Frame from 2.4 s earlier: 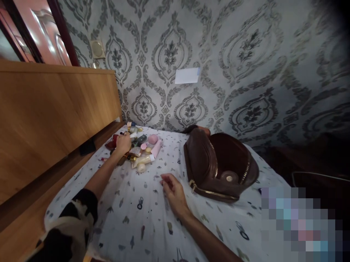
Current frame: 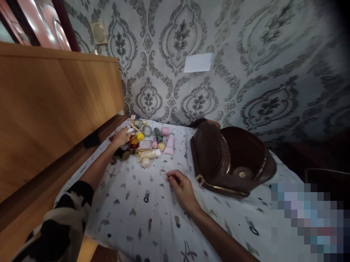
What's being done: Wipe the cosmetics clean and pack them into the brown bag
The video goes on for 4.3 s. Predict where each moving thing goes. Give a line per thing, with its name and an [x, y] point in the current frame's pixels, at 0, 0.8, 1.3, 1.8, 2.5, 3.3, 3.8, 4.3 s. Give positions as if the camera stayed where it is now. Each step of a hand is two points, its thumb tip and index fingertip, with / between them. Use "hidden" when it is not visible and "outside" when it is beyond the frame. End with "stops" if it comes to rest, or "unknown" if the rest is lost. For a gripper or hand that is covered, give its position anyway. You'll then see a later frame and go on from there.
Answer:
white wipe: [130, 132] [128, 131] [119, 132] [183, 186] [176, 187] [175, 187] [179, 191] [175, 188]
red jar with rose-gold lid: hidden hidden hidden [215, 216] [220, 214] [213, 211] [207, 200] [200, 223]
left hand: [129, 133]/[129, 130] [130, 138]/[129, 133] [128, 134]/[123, 133] [188, 198]/[191, 178] [184, 174]/[187, 173] [180, 174]/[175, 181] [186, 179]/[184, 173] [179, 171]/[174, 181]
right hand: [169, 176]/[166, 176] [171, 178]/[166, 176] [176, 191]/[172, 188] [192, 186]/[185, 172] [194, 184]/[184, 181] [186, 191]/[179, 185] [190, 180]/[185, 177] [185, 190]/[181, 183]

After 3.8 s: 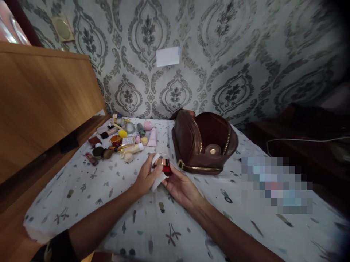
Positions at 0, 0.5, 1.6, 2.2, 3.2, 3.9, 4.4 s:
red jar with rose-gold lid: [166, 167] [160, 176] [166, 167] [167, 163] stops
left hand: [162, 162]/[163, 158] [154, 155]/[152, 167] [159, 154]/[164, 163] [172, 167]/[166, 150] unknown
right hand: [168, 163]/[164, 162] [162, 172]/[160, 168] [164, 170]/[165, 171] [174, 159]/[164, 158] [172, 162]/[167, 157] [170, 161]/[170, 155] [166, 167]/[170, 156]

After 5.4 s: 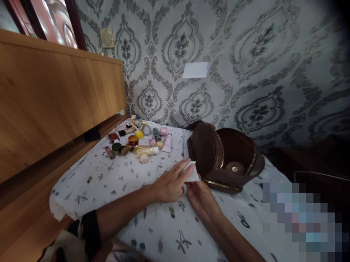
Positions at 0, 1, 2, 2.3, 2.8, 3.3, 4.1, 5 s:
white wipe: [191, 173] [183, 168] [177, 176] [177, 176] [177, 176] [175, 178] stops
red jar with rose-gold lid: [190, 181] [188, 172] [184, 168] [184, 169] [184, 168] [183, 167] [184, 169] [182, 174]
left hand: [181, 187]/[195, 163] [187, 177]/[187, 158] [190, 179]/[179, 164] [189, 177]/[178, 169] [189, 177]/[178, 168] [186, 173]/[177, 168] [187, 177]/[181, 166] [186, 176]/[188, 167]
right hand: [190, 173]/[190, 170] [188, 173]/[188, 171] [190, 171]/[181, 167] [189, 172]/[183, 169] [189, 172]/[186, 170] [187, 174]/[186, 165] [190, 173]/[183, 174] [186, 175]/[182, 175]

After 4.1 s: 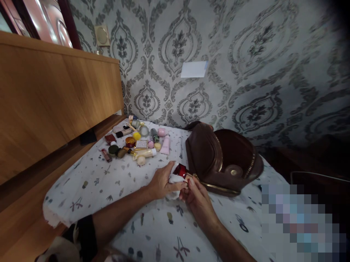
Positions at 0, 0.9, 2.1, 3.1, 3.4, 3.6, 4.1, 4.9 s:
white wipe: [175, 182] [173, 184] hidden [170, 180] [168, 178] [172, 177] [166, 181] [185, 184]
red jar with rose-gold lid: [183, 173] [180, 178] [181, 177] [177, 182] [175, 181] [180, 183] [177, 182] [179, 185]
left hand: [185, 182]/[179, 170] [184, 181]/[186, 171] unknown
right hand: [188, 178]/[181, 178] [185, 180]/[180, 179] [175, 186]/[182, 171] [171, 191]/[179, 177] [173, 189]/[176, 170] [173, 189]/[181, 168] [170, 192]/[177, 170] [173, 188]/[176, 180]

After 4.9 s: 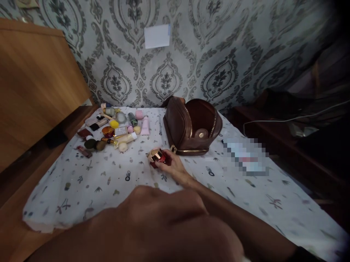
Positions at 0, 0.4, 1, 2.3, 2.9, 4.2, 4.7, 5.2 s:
white wipe: [157, 156] [167, 153] [157, 162] [155, 168] [163, 169] [157, 165] stops
red jar with rose-gold lid: [159, 158] [164, 156] [172, 151] [166, 153] [175, 149] hidden hidden hidden
left hand: [190, 247]/[202, 243] [167, 157]/[179, 147] [162, 142]/[160, 140] [164, 159]/[153, 139] [172, 156]/[164, 137] [163, 153]/[163, 155] stops

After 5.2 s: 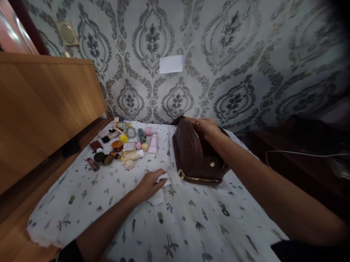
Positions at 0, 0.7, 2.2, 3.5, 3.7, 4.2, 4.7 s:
white wipe: [158, 191] [141, 160] [141, 151] [171, 209] [164, 204] [169, 200] [162, 203]
frosted grey jar with gold lid: [131, 132] [131, 132] [141, 134] [166, 185] [162, 183] [167, 183] [167, 193]
left hand: [166, 179]/[167, 181] [144, 150]/[145, 151] [154, 142]/[142, 133] [173, 187]/[176, 174] [166, 180]/[170, 172] [171, 184]/[177, 180] [169, 183]/[176, 185]

